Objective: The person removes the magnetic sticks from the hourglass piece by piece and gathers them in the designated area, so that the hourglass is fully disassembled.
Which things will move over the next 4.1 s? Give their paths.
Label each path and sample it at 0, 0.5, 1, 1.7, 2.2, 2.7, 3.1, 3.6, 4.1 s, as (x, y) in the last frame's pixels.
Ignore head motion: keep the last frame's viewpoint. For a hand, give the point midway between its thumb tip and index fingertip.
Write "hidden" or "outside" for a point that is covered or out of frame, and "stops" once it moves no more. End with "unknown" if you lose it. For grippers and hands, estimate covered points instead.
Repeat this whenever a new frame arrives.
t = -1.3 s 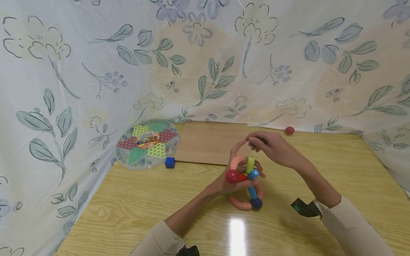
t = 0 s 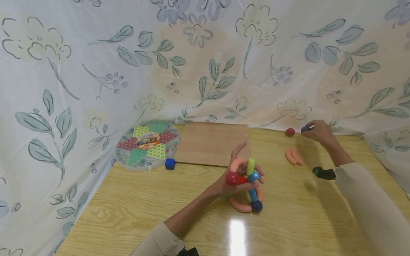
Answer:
left hand: (254, 164) (254, 163) (255, 162) (254, 163) (254, 164) (254, 164) (251, 161) (256, 165) (255, 172)
right hand: (308, 131) (305, 134) (304, 133) (305, 134) (307, 135) (300, 125) (251, 151) (241, 159) (240, 158)

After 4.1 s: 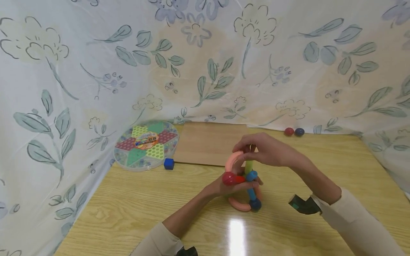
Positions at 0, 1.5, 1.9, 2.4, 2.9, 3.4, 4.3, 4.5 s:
curved orange magnetic stick: (233, 159) (232, 153) (229, 141) (232, 155) (229, 156) (230, 147) (279, 129) (294, 135)
red magnetic ball: (228, 178) (232, 173) (226, 160) (232, 175) (230, 176) (232, 178) (230, 179) (228, 175)
blue magnetic stick: (252, 176) (253, 176) (257, 178) (256, 178) (257, 181) (258, 184) (257, 182) (254, 181)
lime green magnetic stick: (249, 166) (249, 166) (252, 169) (251, 169) (253, 171) (254, 174) (251, 171) (249, 170)
left hand: (254, 172) (261, 177) stops
right hand: (239, 158) (238, 151) (236, 141) (236, 154) (235, 155) (236, 146) (287, 133) (300, 139)

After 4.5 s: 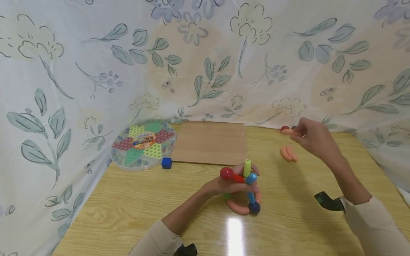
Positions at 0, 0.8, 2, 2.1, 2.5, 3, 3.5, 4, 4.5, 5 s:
curved orange magnetic stick: (290, 132) (297, 151) hidden hidden hidden (294, 152) stops
red magnetic ball: (226, 174) (229, 168) (229, 168) (229, 168) (229, 168) (228, 169) (229, 170) (227, 166) (237, 148) (262, 129)
right hand: (296, 137) (302, 154) (273, 141) (266, 140) (241, 151) (226, 177) (231, 179) (229, 174) (234, 154) (259, 134)

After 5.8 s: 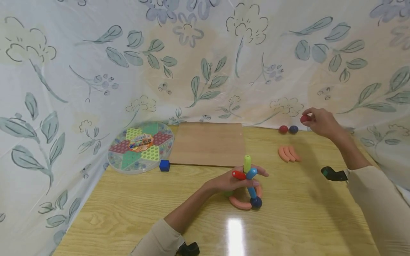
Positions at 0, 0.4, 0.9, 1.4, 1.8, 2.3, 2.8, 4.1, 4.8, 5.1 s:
red magnetic ball: (306, 119) (307, 128) (302, 129) stops
left hand: (264, 180) (264, 180) (263, 180) (264, 179) (264, 179) (264, 179) (264, 180) (264, 181) (259, 186) (259, 187)
right hand: (307, 119) (312, 128) (306, 129) (307, 130) (310, 131) (310, 131) (315, 129) (261, 165) (252, 178) (252, 178)

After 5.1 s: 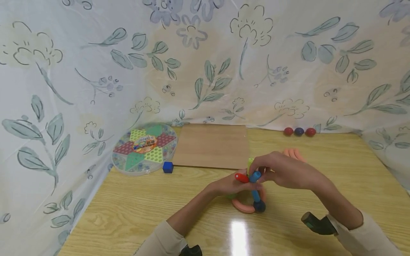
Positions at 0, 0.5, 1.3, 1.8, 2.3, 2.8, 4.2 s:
blue magnetic stick: (255, 176) (259, 164) (297, 170) (296, 179) stops
lime green magnetic stick: (250, 164) (251, 167) (250, 167) (249, 166) (250, 167) (251, 168) (268, 153)
right hand: (256, 181) (260, 165) (293, 167) (294, 177) (280, 161) (251, 168) (266, 154)

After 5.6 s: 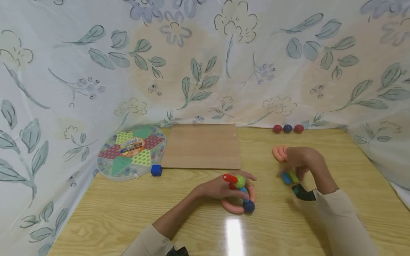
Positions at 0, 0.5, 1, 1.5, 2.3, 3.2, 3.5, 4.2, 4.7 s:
red magnetic stick: (230, 178) (230, 178) (230, 179) (230, 178) (229, 177) (236, 164) (254, 147) (299, 170) (298, 175)
left hand: (250, 196) (250, 196) (250, 196) (253, 190) (252, 197) (253, 193) (253, 187) stops
right hand: (287, 175) (287, 174) (278, 161) (250, 164) (234, 185) (237, 171) (255, 149) (300, 172) (291, 169)

